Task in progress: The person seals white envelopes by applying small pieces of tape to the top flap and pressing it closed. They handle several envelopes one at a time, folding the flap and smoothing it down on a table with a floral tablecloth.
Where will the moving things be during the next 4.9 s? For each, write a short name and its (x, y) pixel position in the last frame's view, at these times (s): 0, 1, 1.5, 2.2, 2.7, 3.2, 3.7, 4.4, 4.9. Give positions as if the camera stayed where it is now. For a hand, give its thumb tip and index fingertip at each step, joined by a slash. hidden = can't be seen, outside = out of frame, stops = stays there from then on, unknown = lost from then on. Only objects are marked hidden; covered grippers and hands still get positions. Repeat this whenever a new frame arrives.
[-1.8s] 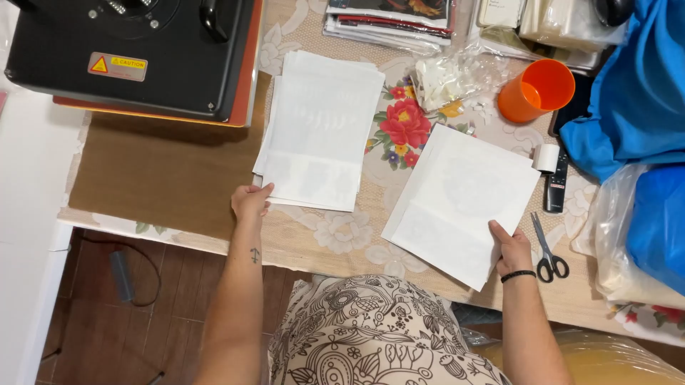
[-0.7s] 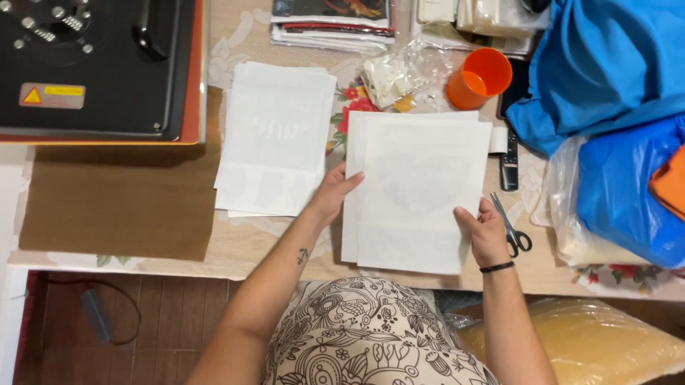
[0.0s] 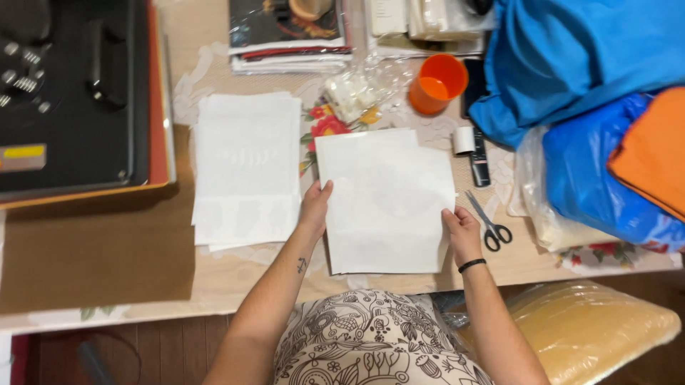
white transfer sheets with faint lettering: (375, 200) (392, 193) (382, 190) (380, 194) (392, 187) stops
white sheet with faint round print: (391, 210) outside outside outside outside stops
small piece of white tape: hidden (453, 194) (453, 194) (453, 194) (447, 194) (433, 185) (432, 180) (434, 175) (438, 177)
left hand: (331, 180)/(334, 177) (334, 185)/(327, 181) (331, 186)/(322, 182) (328, 182)/(326, 174) (352, 188)/(327, 165) (430, 182)/(429, 183) (426, 176)/(428, 179) (428, 170)/(428, 172) (436, 179)/(438, 173)
right hand: (444, 209)/(443, 206) outside (678, 29)/outside (454, 200)/(457, 186) (447, 195)/(449, 191) (436, 191)/(439, 172) (437, 190)/(434, 184) (438, 182)/(434, 180) (438, 180)/(437, 179)

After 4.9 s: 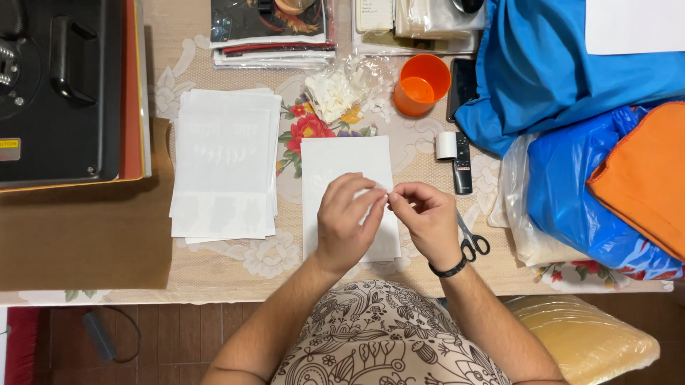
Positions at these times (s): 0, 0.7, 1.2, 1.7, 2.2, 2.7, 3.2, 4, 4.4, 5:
white transfer sheets with faint lettering: (349, 198) (349, 198) (349, 198) (349, 198) (349, 198) (348, 198) (348, 196) (370, 189) (375, 193) (381, 193)
small piece of white tape: (386, 194) (372, 190) (321, 190) (367, 215) (385, 179) hidden hidden (489, 139) (503, 145) (509, 150)
left hand: (382, 196)/(384, 191) (361, 192)/(366, 190) (311, 194)/(317, 189) (355, 229)/(360, 224) (324, 181)/(320, 169) (319, 192)/(301, 195) (320, 188)/(313, 175) (316, 169)/(307, 163) (318, 170)/(310, 170) (325, 172)/(316, 175)
right hand: (392, 195)/(391, 194) (390, 196)/(389, 198) (376, 117)/(376, 124) (370, 207)/(370, 212) (388, 173)/(382, 173) (384, 207)/(404, 190) (384, 205)/(406, 189) (456, 168)/(497, 144) (472, 172)/(511, 155) (480, 172)/(517, 159)

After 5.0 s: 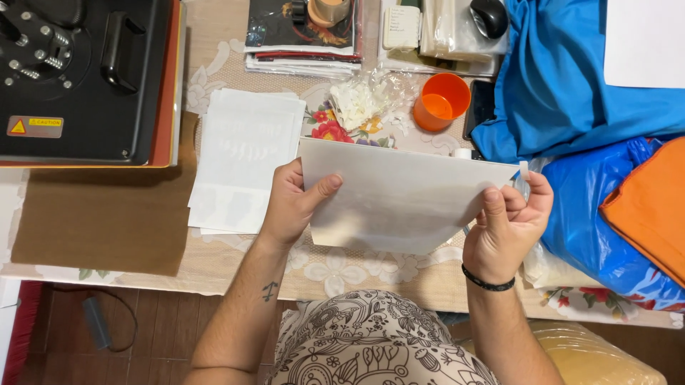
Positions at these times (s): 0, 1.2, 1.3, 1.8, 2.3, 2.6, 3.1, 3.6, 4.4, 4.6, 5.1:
white transfer sheets with faint lettering: (398, 198) (398, 203) (398, 205) (398, 208) (398, 209) (393, 210) (383, 213) (371, 223) (366, 218) (363, 218) (364, 212)
small piece of white tape: (523, 169) (525, 174) (528, 173) (527, 176) (527, 177) (522, 174) (555, 155) (418, 172) (411, 168) stops
left hand: (347, 173)/(337, 176) (347, 178)/(338, 181) (353, 184)/(342, 180) (354, 184)/(345, 183) (355, 184)/(346, 183) (353, 187)/(344, 187) (350, 188)/(350, 180) (359, 189)/(361, 183) (357, 184)/(360, 177) (355, 184)/(358, 174) (357, 190)/(339, 203)
right hand: (493, 188)/(530, 178) (493, 190)/(531, 184) (495, 191)/(534, 184) (494, 194)/(533, 187) (495, 195)/(532, 189) (490, 196)/(526, 187) (539, 173)/(566, 161) (423, 191)/(428, 186) (413, 174)/(416, 159) (411, 175)/(434, 131) (414, 172)/(421, 169)

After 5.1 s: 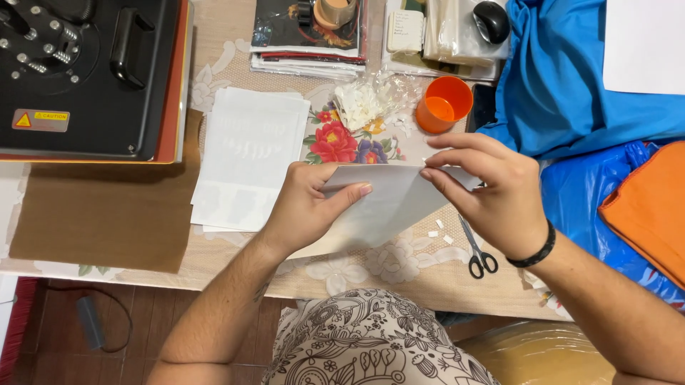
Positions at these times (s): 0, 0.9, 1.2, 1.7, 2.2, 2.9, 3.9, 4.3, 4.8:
white transfer sheets with faint lettering: (377, 209) (358, 209) (354, 213) (355, 207) (377, 205) (383, 191) (442, 133) (403, 175) (405, 184)
left hand: (368, 187)/(349, 201) (315, 151)/(310, 143) (336, 165)/(326, 160) (339, 162)/(326, 154) (350, 161)/(340, 151) (350, 150)/(339, 130) (342, 188)/(330, 161) (318, 188)/(315, 166) (317, 191)/(316, 176)
right hand: (425, 170)/(432, 167) (451, 202)/(406, 205) (402, 264)/(400, 261) (403, 263)/(403, 258) (428, 236)/(426, 233) (441, 220)/(442, 216) (562, 179)/(545, 145) (499, 210)/(488, 197) (477, 215)/(475, 214)

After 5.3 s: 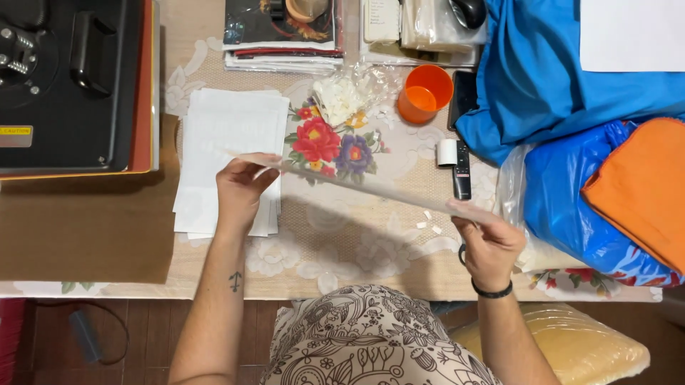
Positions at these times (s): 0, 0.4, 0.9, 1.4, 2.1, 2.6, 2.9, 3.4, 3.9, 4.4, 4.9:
white transfer sheets with faint lettering: (369, 188) (367, 168) (383, 177) (379, 163) (391, 161) (381, 154) (380, 156) (397, 176) (346, 130) (344, 117) (358, 187)
left hand: (282, 170)/(273, 159) (244, 142)/(247, 122) (239, 189)/(266, 142) (297, 163)/(304, 154) (300, 175)/(307, 166) (260, 151)/(256, 136) (270, 155)/(262, 137) (387, 225)/(398, 222) (388, 286)/(408, 261) (382, 264)/(399, 257) (346, 246)/(359, 241)
right hand: (450, 215)/(454, 213) (474, 185)/(477, 190) (476, 173)/(474, 169) (449, 197)/(451, 189) (463, 194)/(467, 185) (461, 190)/(471, 180) (462, 193)/(472, 182) (469, 236)/(460, 228) (472, 245)/(478, 245) (455, 255)/(449, 252) (374, 250)/(379, 249)

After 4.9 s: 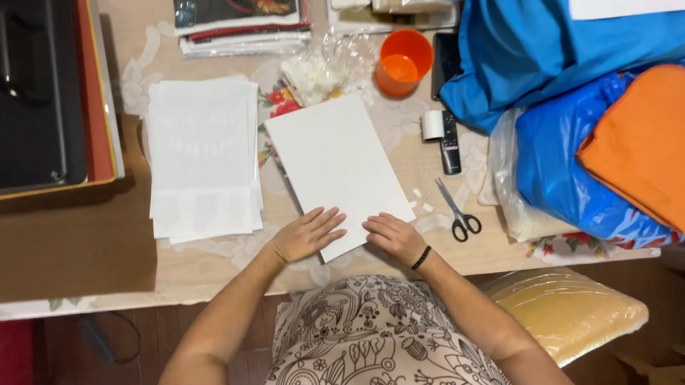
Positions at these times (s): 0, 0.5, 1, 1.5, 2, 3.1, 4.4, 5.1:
left hand: (334, 236)/(347, 229) (321, 245)/(335, 233) (305, 213)/(286, 199) (312, 208)/(295, 198) (348, 236)/(351, 216) (349, 243)/(359, 227) stops
right hand: (363, 237)/(369, 235) (365, 238)/(367, 233) (383, 213)/(398, 192) (385, 200)/(394, 185) (368, 234)/(369, 231) (366, 240)/(366, 238) stops

